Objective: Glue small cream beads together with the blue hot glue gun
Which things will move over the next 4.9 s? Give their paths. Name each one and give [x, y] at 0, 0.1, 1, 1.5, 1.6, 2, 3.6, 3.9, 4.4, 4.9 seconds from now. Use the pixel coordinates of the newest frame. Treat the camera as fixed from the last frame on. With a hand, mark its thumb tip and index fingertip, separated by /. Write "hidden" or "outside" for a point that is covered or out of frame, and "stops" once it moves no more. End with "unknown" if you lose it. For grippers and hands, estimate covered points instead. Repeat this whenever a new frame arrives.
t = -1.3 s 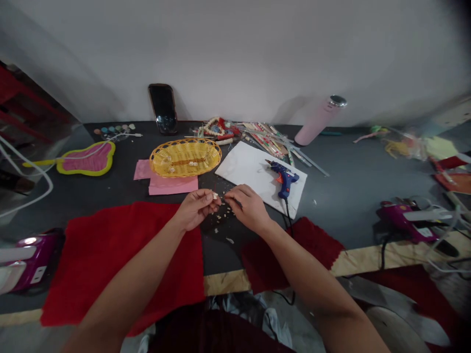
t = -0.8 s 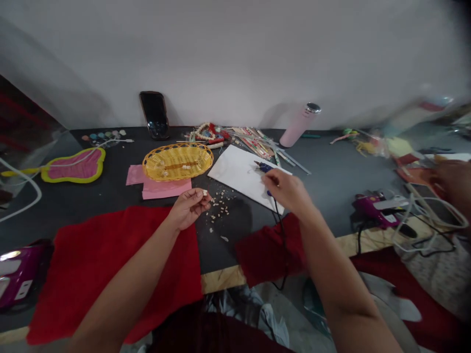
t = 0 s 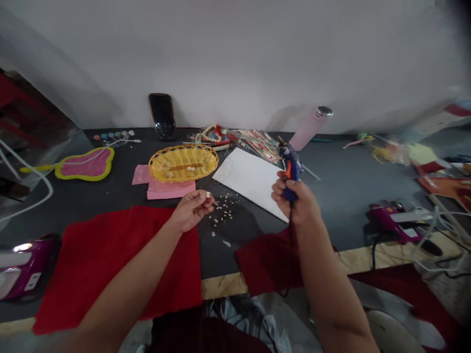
blue hot glue gun: [291, 167] [276, 170] [240, 194] [240, 195] [240, 195] [240, 195] [273, 182] stops
right hand: [281, 182]/[277, 180] [266, 189]/[265, 181] [245, 206]/[236, 213] [244, 207]/[238, 216] [244, 207]/[238, 216] [244, 207]/[237, 215] [247, 192]/[240, 178] [228, 196]/[224, 195] [229, 206]/[229, 208] [227, 206]/[226, 208]

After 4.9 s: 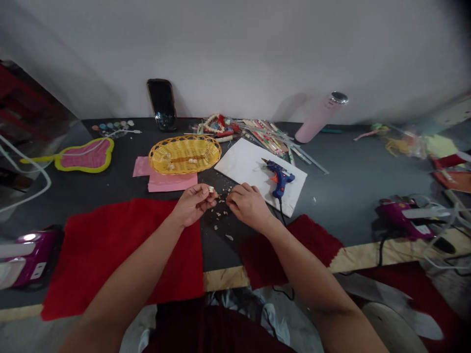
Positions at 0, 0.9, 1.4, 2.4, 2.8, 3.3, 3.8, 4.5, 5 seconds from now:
small cream bead cluster: [211, 189] [220, 198] [221, 199] [223, 198] [223, 200] stops
left hand: [210, 191]/[212, 192] [217, 199]/[219, 199] [219, 201]/[219, 201] [220, 200]/[221, 199] [220, 202]/[221, 202] [220, 202]/[222, 203] [219, 200]/[222, 201] [220, 203]/[219, 205] [220, 203]/[219, 204]
right hand: [229, 200]/[229, 202] [228, 199]/[226, 199] [227, 201]/[225, 202] [226, 201]/[224, 197] [224, 204]/[220, 198] [224, 208]/[220, 198] [226, 205]/[222, 198] [224, 207]/[221, 201] [224, 207]/[219, 201]

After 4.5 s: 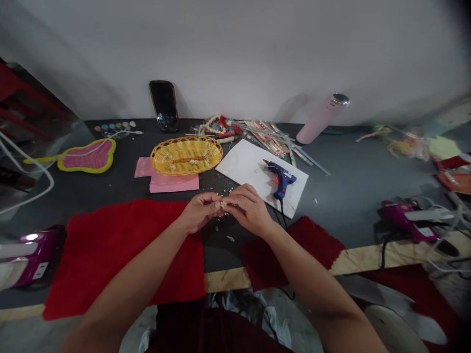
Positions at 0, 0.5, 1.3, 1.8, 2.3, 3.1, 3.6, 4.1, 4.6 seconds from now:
small cream bead cluster: [223, 204] [223, 204] [223, 201] [224, 201] [222, 202] [226, 200] [233, 195] [230, 196] [229, 197]
left hand: [222, 204]/[220, 206] [221, 204]/[220, 205] [221, 203]/[222, 203] [222, 202]/[223, 204] [221, 203]/[226, 203] [218, 200]/[224, 198] [215, 192]/[214, 200] stops
right hand: [225, 208]/[222, 202] [225, 208]/[221, 202] [226, 206]/[222, 199] [227, 206]/[223, 200] [226, 209]/[222, 200] [230, 205]/[226, 198] [236, 200]/[234, 193] [233, 200]/[230, 194] [231, 202]/[227, 196]

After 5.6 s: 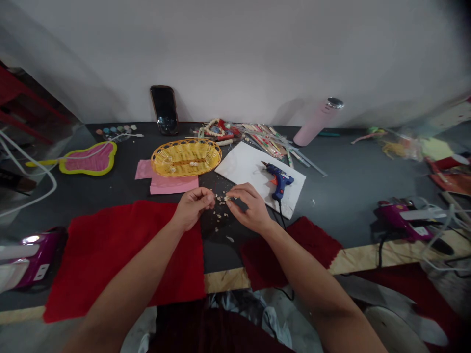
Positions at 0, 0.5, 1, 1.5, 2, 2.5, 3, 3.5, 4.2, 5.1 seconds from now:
small cream bead cluster: [227, 198] [223, 201] [222, 203] [222, 205] [221, 204] [217, 198] [223, 204] stops
left hand: [214, 196]/[211, 201] [221, 204]/[223, 205] [220, 204]/[223, 204] [222, 207]/[224, 206] [221, 205]/[223, 202] [216, 200]/[217, 199] [221, 207]/[222, 204] stops
right hand: [230, 203]/[226, 196] [225, 206]/[223, 201] [224, 210]/[220, 202] [225, 208]/[219, 203] [225, 208]/[219, 200] [238, 194]/[233, 194] [225, 208]/[219, 201] [225, 207]/[219, 199] [223, 210]/[219, 203] [226, 208]/[223, 205]

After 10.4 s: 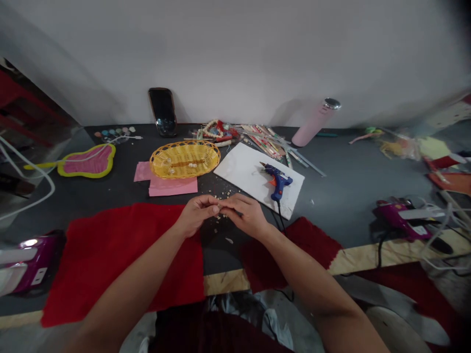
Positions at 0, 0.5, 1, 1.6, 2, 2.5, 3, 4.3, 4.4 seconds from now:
right hand: [223, 210]/[217, 204] [226, 209]/[218, 205] [231, 203]/[227, 204] [232, 206]/[230, 212] [226, 208]/[221, 204] [228, 206]/[222, 206] [231, 202]/[231, 206] [226, 209]/[224, 211] [227, 209]/[225, 211]

